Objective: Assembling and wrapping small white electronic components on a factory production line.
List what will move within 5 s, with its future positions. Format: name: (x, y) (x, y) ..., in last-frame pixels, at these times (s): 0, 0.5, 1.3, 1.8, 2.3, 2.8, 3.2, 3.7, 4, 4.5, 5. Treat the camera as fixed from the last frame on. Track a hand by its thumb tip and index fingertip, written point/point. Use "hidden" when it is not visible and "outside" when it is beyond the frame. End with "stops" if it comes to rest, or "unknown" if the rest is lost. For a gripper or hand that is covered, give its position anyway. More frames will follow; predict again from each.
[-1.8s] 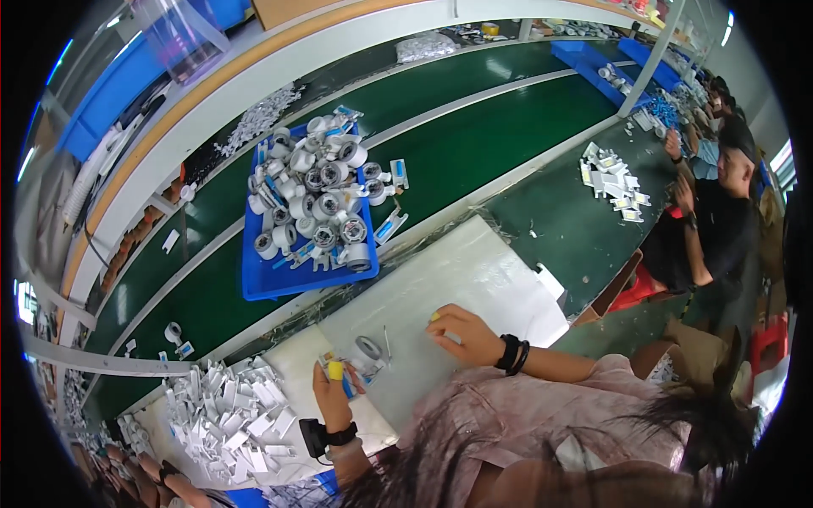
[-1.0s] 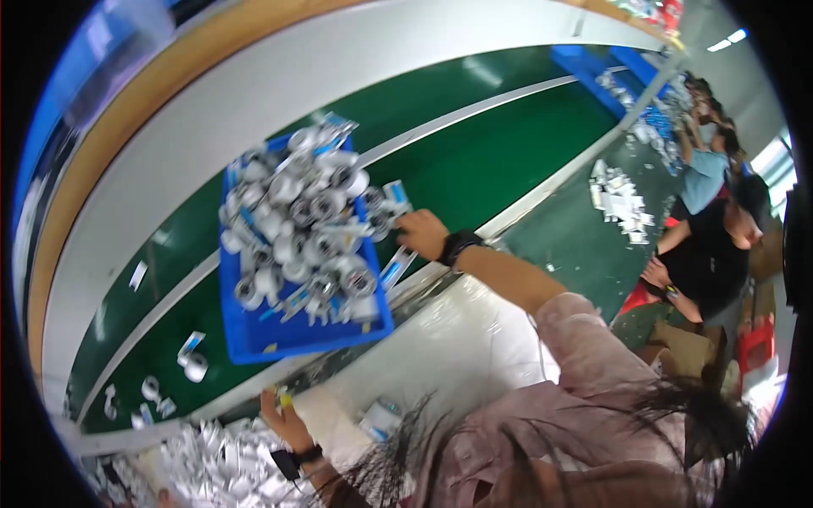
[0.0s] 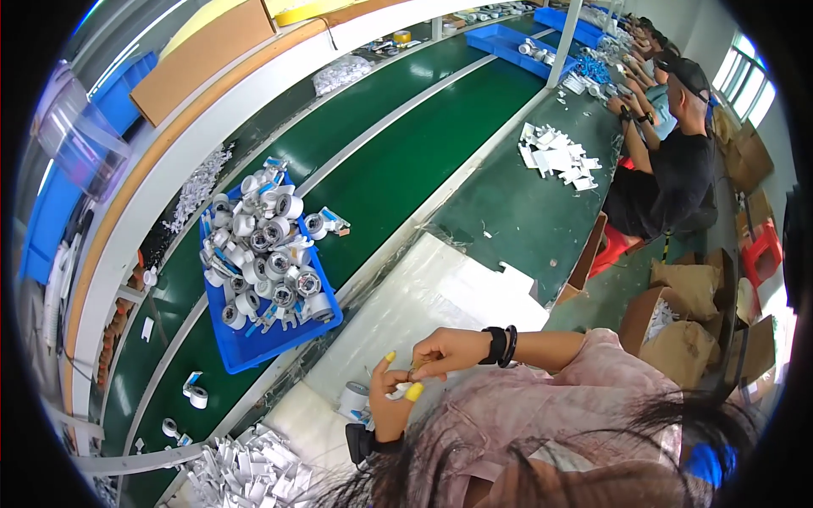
white plastic component with blue label: (399, 386) (403, 409) (402, 394) (405, 387) (412, 382) (414, 385) (414, 383) (388, 396) (325, 419) (226, 398) (195, 382)
white plastic component with blue label: (325, 224) (325, 224) (325, 224) (325, 224) (325, 224) (325, 224) (325, 224) (325, 224) (325, 224) (322, 233) (342, 253)
small thin brass tool: hidden (427, 400) (407, 373) (413, 385) (415, 384) (417, 385) (420, 382) (404, 390) hidden hidden hidden
left hand: (421, 385)/(388, 355) (397, 387)/(395, 370) (388, 383)/(391, 366) (413, 394)/(403, 368) (417, 395)/(407, 371) (423, 394)/(410, 370) (421, 388)/(411, 370) (397, 396)/(397, 384) (334, 412)/(328, 407) (228, 407)/(222, 408) (316, 405)/(306, 393)
right hand: (420, 376)/(423, 377) (438, 399)/(427, 398) (421, 374)/(417, 369) (426, 382)/(421, 381) (426, 381)/(421, 380) (426, 381)/(423, 379) (427, 382)/(424, 381) (413, 386)/(408, 383) (397, 320)/(394, 317) (334, 255)/(326, 252) (357, 264)/(352, 258)

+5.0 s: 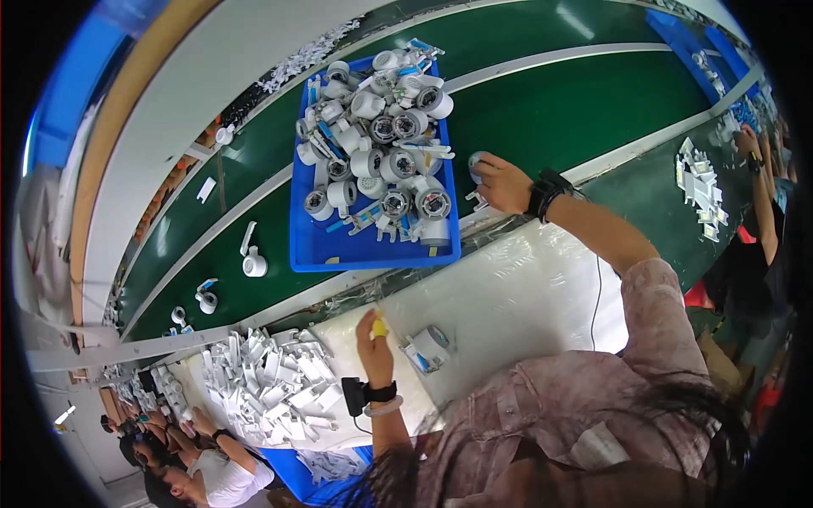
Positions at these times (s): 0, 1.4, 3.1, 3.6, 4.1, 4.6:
white plastic component with blue label: (478, 178) (510, 402) (569, 406) (582, 402) (563, 403) (542, 429)
left hand: (379, 330)/(374, 315) (497, 367)/(499, 347) (547, 359)/(549, 337) (566, 367)/(568, 349) (538, 369)/(537, 351) (510, 394)/(519, 373)
right hand: (488, 196)/(485, 188) (532, 370)/(535, 368) (542, 381)/(542, 378) (550, 376)/(550, 372) (536, 379)/(538, 375) (529, 397)/(530, 397)

